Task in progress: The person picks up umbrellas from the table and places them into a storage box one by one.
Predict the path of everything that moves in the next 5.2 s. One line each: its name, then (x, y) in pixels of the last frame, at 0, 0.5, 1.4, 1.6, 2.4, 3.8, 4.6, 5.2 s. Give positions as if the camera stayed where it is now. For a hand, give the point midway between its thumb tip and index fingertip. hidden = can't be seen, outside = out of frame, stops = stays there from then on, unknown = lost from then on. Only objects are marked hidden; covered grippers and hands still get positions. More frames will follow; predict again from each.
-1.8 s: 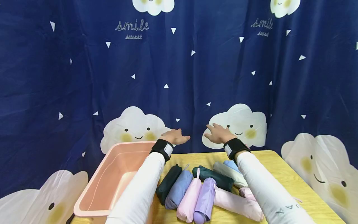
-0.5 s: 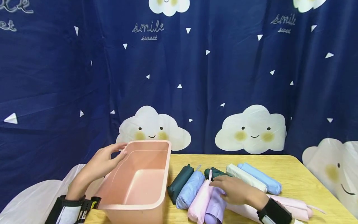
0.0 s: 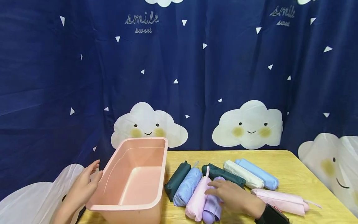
purple folded umbrella: (213, 202) (213, 202) (213, 202) (213, 203) (190, 160) (133, 185) hidden hidden
left hand: (103, 165) (100, 174) (104, 180) stops
right hand: (214, 198) (216, 203) (216, 198) (215, 200) (191, 161) (135, 186) (139, 205) (135, 170)

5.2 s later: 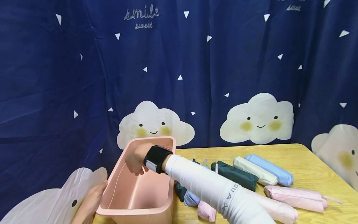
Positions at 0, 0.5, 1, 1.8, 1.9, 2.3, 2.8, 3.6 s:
dark green folded umbrella: (181, 187) (181, 187) (181, 187) (181, 187) (181, 187) (185, 180) (187, 174) (185, 143)
right hand: (143, 172) (163, 136) (190, 140) (188, 178) (188, 178) (185, 178) (192, 173) (191, 142)

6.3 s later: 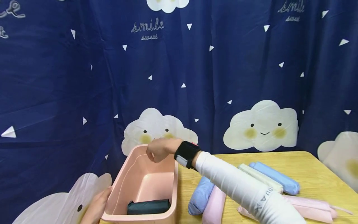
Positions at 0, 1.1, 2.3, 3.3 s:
periwinkle blue folded umbrella: (201, 194) (201, 195) (194, 187) (194, 144)

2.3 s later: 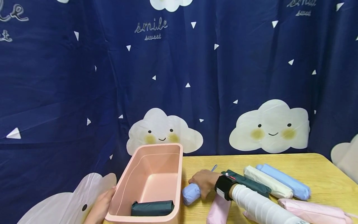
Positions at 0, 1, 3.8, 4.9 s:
periwinkle blue folded umbrella: (199, 189) (198, 145) (156, 196) (156, 196)
right hand: (201, 192) (199, 149) (147, 173) (219, 210)

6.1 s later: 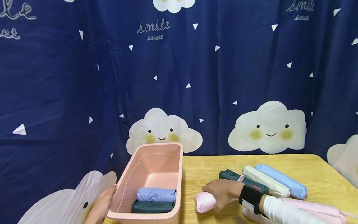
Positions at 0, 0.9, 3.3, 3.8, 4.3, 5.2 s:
pink folded umbrella: (215, 197) (193, 149) (160, 183) stops
right hand: (213, 203) (193, 157) unknown

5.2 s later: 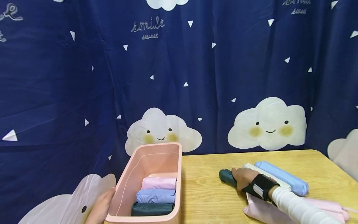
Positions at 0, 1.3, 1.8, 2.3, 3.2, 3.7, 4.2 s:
dark green folded umbrella: (239, 181) (186, 141) (159, 153) (157, 160) (156, 173) (161, 172) (161, 172)
right hand: (239, 183) (184, 145) (159, 158) (154, 165) (157, 159) unknown

